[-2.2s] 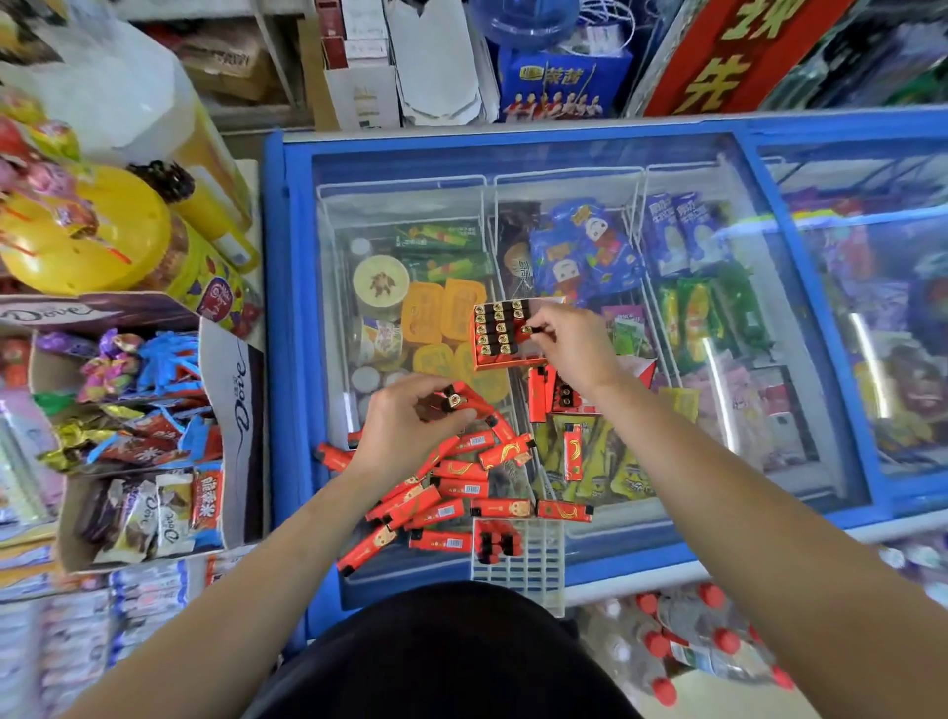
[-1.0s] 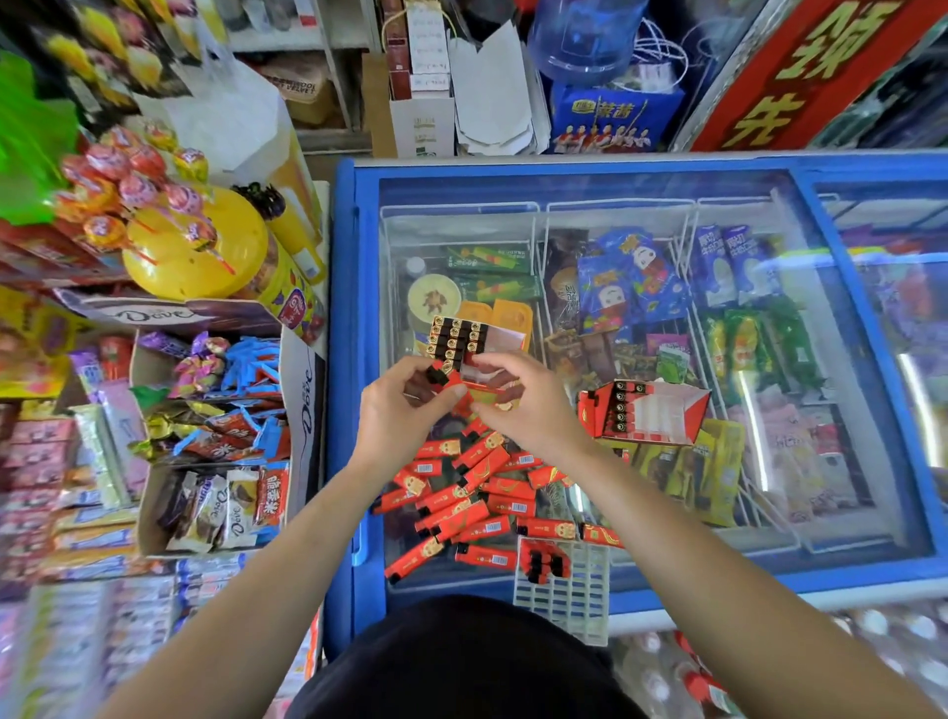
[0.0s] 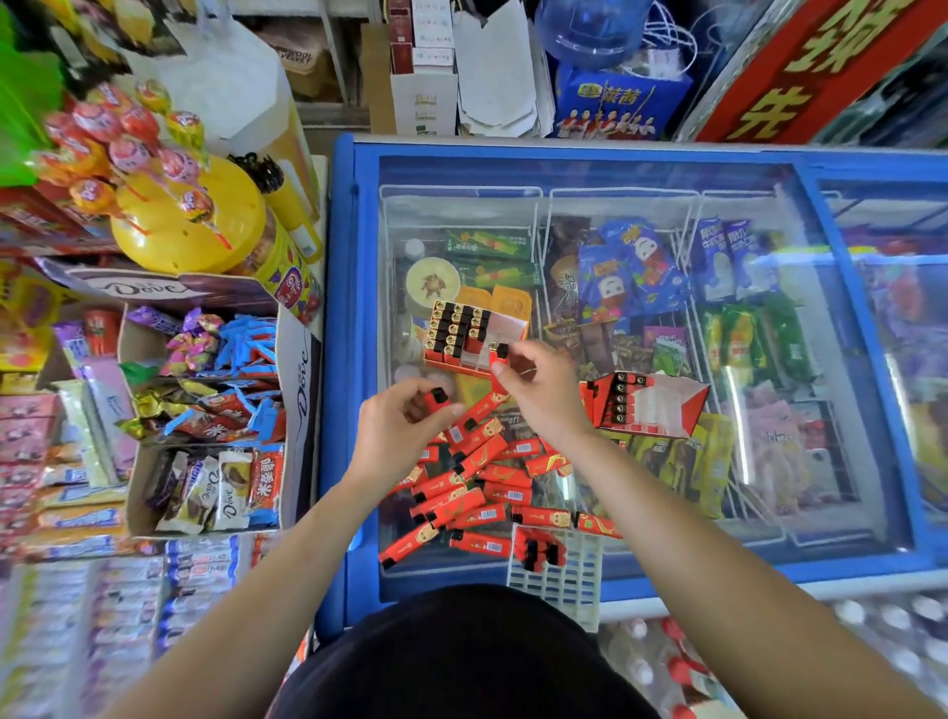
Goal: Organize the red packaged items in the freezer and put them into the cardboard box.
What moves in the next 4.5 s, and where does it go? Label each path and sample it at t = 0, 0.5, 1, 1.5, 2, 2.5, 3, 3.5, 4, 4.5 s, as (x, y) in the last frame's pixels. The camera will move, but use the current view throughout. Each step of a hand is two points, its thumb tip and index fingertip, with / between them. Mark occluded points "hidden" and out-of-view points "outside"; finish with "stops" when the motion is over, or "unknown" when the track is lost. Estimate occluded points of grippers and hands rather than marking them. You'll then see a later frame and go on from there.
white plastic grid tray: (555, 574) (555, 574) (555, 574) (555, 574) (555, 574) (555, 574) (555, 574) (559, 593) (558, 607) (558, 607)
red lighter: (499, 369) (483, 353) (490, 360) (487, 348) (471, 357) stops
red lighter: (440, 403) (428, 436) (427, 436) (429, 435) (441, 441) hidden hidden hidden hidden hidden
red lighter: hidden hidden hidden hidden hidden (543, 486) (604, 574) (598, 592) (584, 598) (557, 581)
left hand: (460, 405)/(451, 397) (427, 437)/(429, 433) (422, 443)/(423, 436) (426, 444)/(426, 437) (433, 447)/(432, 433) (472, 501)/(472, 472) (412, 557)/(416, 532) (450, 562)/(445, 557) (464, 583)/(470, 570) (488, 593)/(497, 584)
right hand: (494, 363)/(496, 354) (482, 356)/(485, 345) (496, 360)/(499, 364) (486, 351)/(488, 339) (485, 395)/(477, 348) (519, 498)/(527, 488) (582, 576)/(588, 587) (603, 578)/(590, 608) (559, 602)/(566, 595) (549, 589)/(546, 570)

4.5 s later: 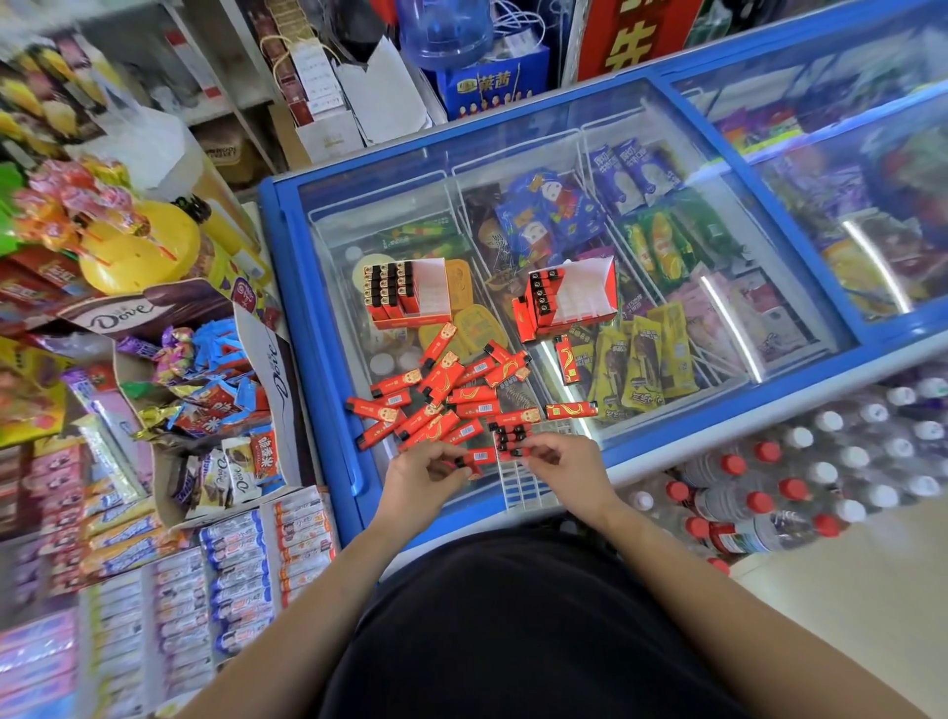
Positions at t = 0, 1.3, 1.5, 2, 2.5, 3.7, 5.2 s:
red lighter: (472, 458) (501, 462) (499, 459) hidden hidden hidden hidden
bunch of red lighters: hidden hidden hidden hidden hidden (449, 372) (486, 363)
left hand: (469, 474)/(471, 459) (501, 466)/(507, 461) (499, 469)/(503, 462) (469, 455)/(477, 444) (452, 467)/(429, 401) (398, 433)/(400, 403) (437, 355)/(433, 350)
right hand: (525, 461)/(519, 447) (542, 494)/(540, 454) (543, 494)/(540, 453) (571, 449)/(568, 428) (568, 401)/(573, 388) (448, 400)/(433, 353) (461, 363)/(459, 365)

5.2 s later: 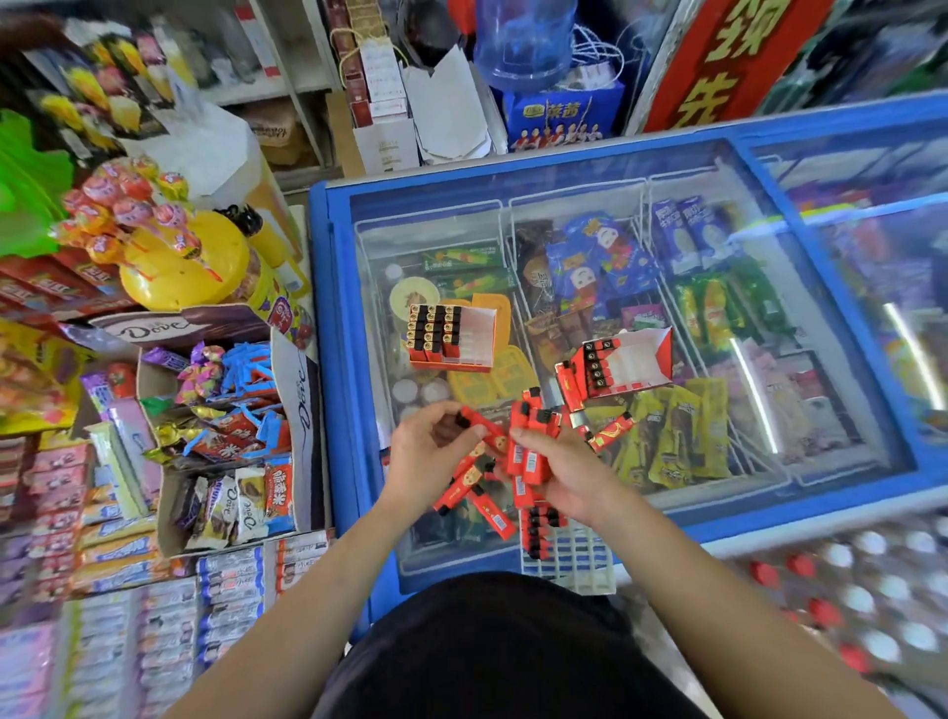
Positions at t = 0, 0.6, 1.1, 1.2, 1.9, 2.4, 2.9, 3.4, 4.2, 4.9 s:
bunch of red lighters: (530, 442) (602, 466) (633, 536) (633, 542) (624, 566) (615, 570) (618, 579) (631, 570) (623, 584) (613, 583)
red lighter: (481, 427) (522, 461) (523, 550) (526, 554) (538, 549) hidden hidden hidden hidden hidden
red lighter: hidden hidden hidden hidden hidden (591, 555) (580, 570) (539, 575) (537, 564) hidden
left hand: (480, 427)/(478, 421) (511, 454)/(517, 439) (524, 562)/(527, 547) (533, 567)/(534, 551) (535, 563)/(525, 564) (581, 545)/(584, 510) (562, 568)/(574, 541) (530, 584)/(524, 572) (537, 570)/(527, 572) (604, 558)/(587, 558)
right hand: (505, 439)/(499, 436) (581, 454)/(580, 442) (610, 518)/(616, 512) (608, 527)/(614, 521) (601, 552)/(605, 544) (583, 568)/(588, 554) (583, 569)/(588, 555) (598, 554)/(608, 552) (590, 570)/(594, 560) (563, 583)/(576, 571)

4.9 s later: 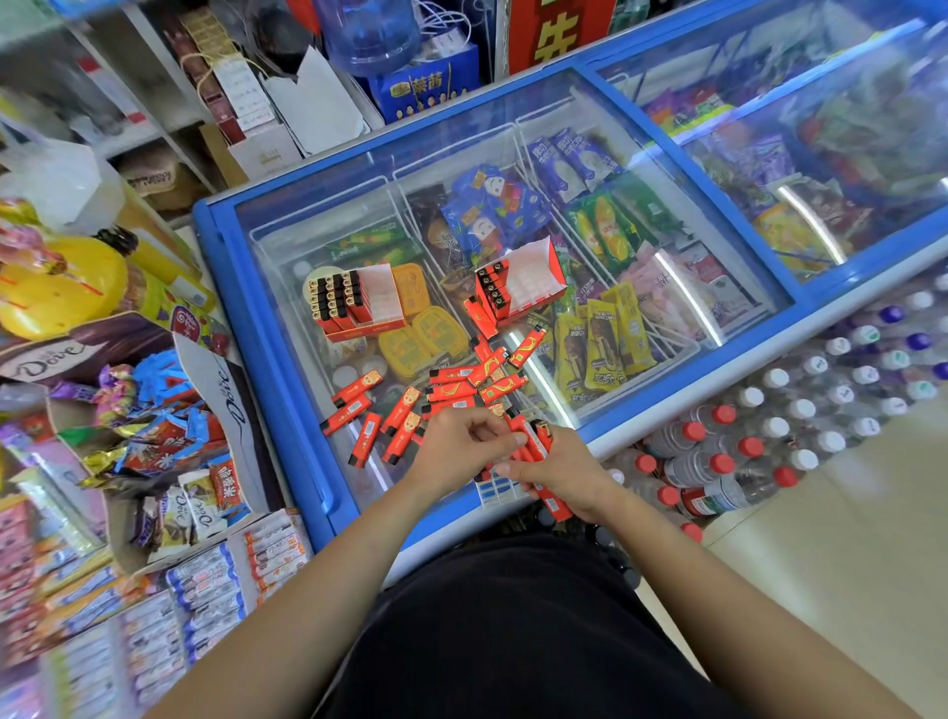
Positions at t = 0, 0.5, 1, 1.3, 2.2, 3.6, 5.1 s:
bunch of red lighters: (539, 457) (542, 452) (556, 448) (558, 452) (554, 460) (516, 378) (504, 342)
red lighter: (521, 442) (501, 451) (498, 466) (476, 488) (484, 482) hidden hidden
left hand: (523, 436)/(511, 443) (482, 422)/(482, 423) (476, 465)/(471, 451) (472, 497)/(451, 494) (489, 486)/(462, 494) (406, 348)/(403, 337) (369, 330)/(341, 287)
right hand: (493, 469)/(509, 461) (506, 441)/(508, 453) (524, 431)/(534, 437) (531, 435)/(540, 442) (527, 447)/(531, 453) (495, 370)/(496, 358) (491, 354)/(494, 351)

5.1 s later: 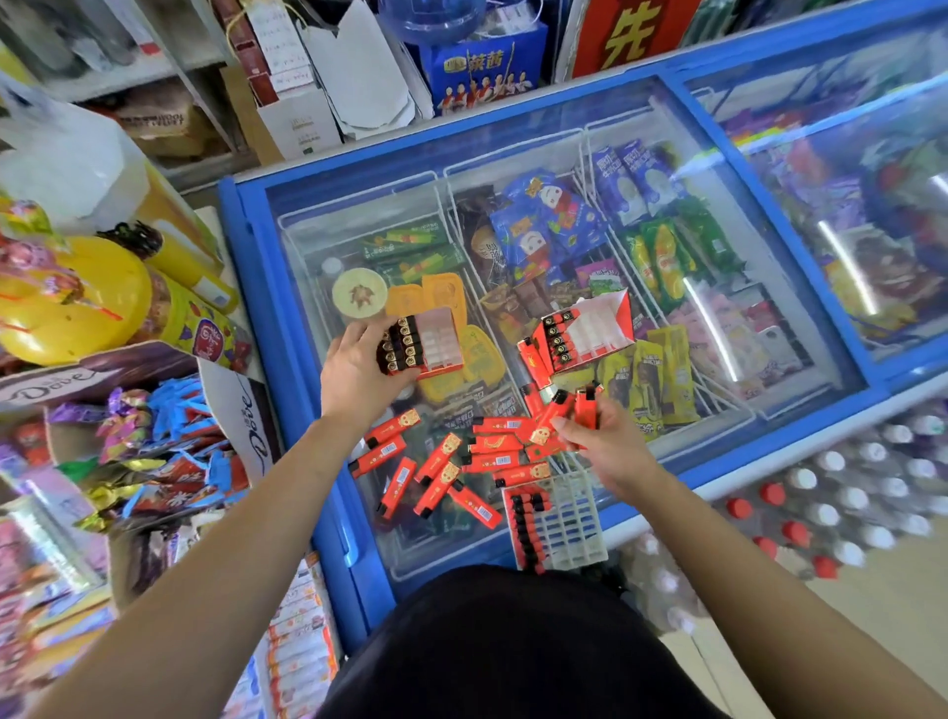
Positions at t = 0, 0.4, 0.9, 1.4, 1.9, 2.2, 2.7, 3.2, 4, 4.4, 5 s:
bunch of red lighters: (572, 414) (592, 495) (571, 504) (577, 509) hidden hidden hidden hidden hidden hidden hidden
red lighter: hidden hidden hidden hidden (548, 435) (475, 368) (449, 368) stops
handful of red lighters: hidden hidden hidden hidden hidden hidden (495, 437) (496, 440) (489, 430) (532, 431) (603, 494)
pair of red lighters: hidden hidden hidden hidden hidden hidden (434, 476) (434, 476) (438, 471) (449, 470) (463, 481)
left hand: (418, 373)/(392, 320) (436, 406)/(415, 359) (550, 514)/(545, 484) (536, 511)/(543, 493) (426, 429)/(408, 379) (408, 437)/(403, 374) (409, 434)/(402, 373) (401, 479)/(396, 447) (431, 498)/(417, 471) (450, 490)/(428, 467) (459, 485)/(458, 470)
right hand: (556, 424)/(560, 421) (572, 514)/(583, 504) (552, 529)/(551, 514) (568, 504)/(560, 498) (553, 436)/(554, 421) (487, 368)/(484, 352) (448, 373)/(439, 359) (500, 454)/(500, 409) (482, 447)/(484, 424) (508, 430)/(514, 434) (568, 478)/(573, 482)

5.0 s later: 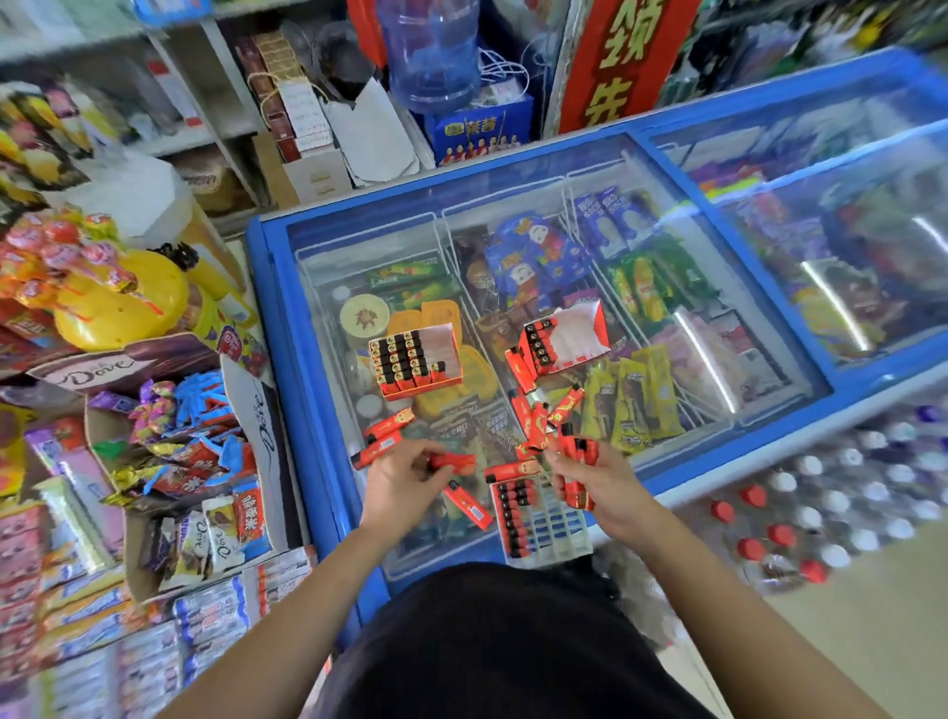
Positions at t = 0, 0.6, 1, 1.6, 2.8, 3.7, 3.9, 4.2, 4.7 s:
white plastic grid tray: (541, 519) (541, 519) (536, 509) (503, 487) stops
handful of red lighters: (575, 467) (604, 516) (594, 521) (568, 484) (571, 529) (562, 527) (559, 526) (550, 524) (561, 529)
pair of red lighters: (450, 463) (518, 521) (511, 554) (473, 543) (463, 513) (461, 511) (461, 509) (465, 534) hidden
red lighter: hidden hidden hidden hidden hidden hidden hidden (532, 514) (511, 517)
left hand: (448, 471)/(446, 456) (502, 525)/(496, 500) (486, 564)/(483, 539) (466, 553)/(465, 533) (470, 548)/(476, 537) (468, 544)/(467, 540) (471, 543)/(470, 537) (484, 524)/(483, 515) (500, 523)/(503, 503)
right hand: (544, 457)/(550, 461) (576, 512)/(589, 518) (571, 526)/(586, 524) (546, 487)/(558, 494) (558, 506)/(552, 502) (544, 512)/(541, 500) (539, 517)/(539, 504) (533, 517)/(531, 507) (530, 510)/(521, 499)

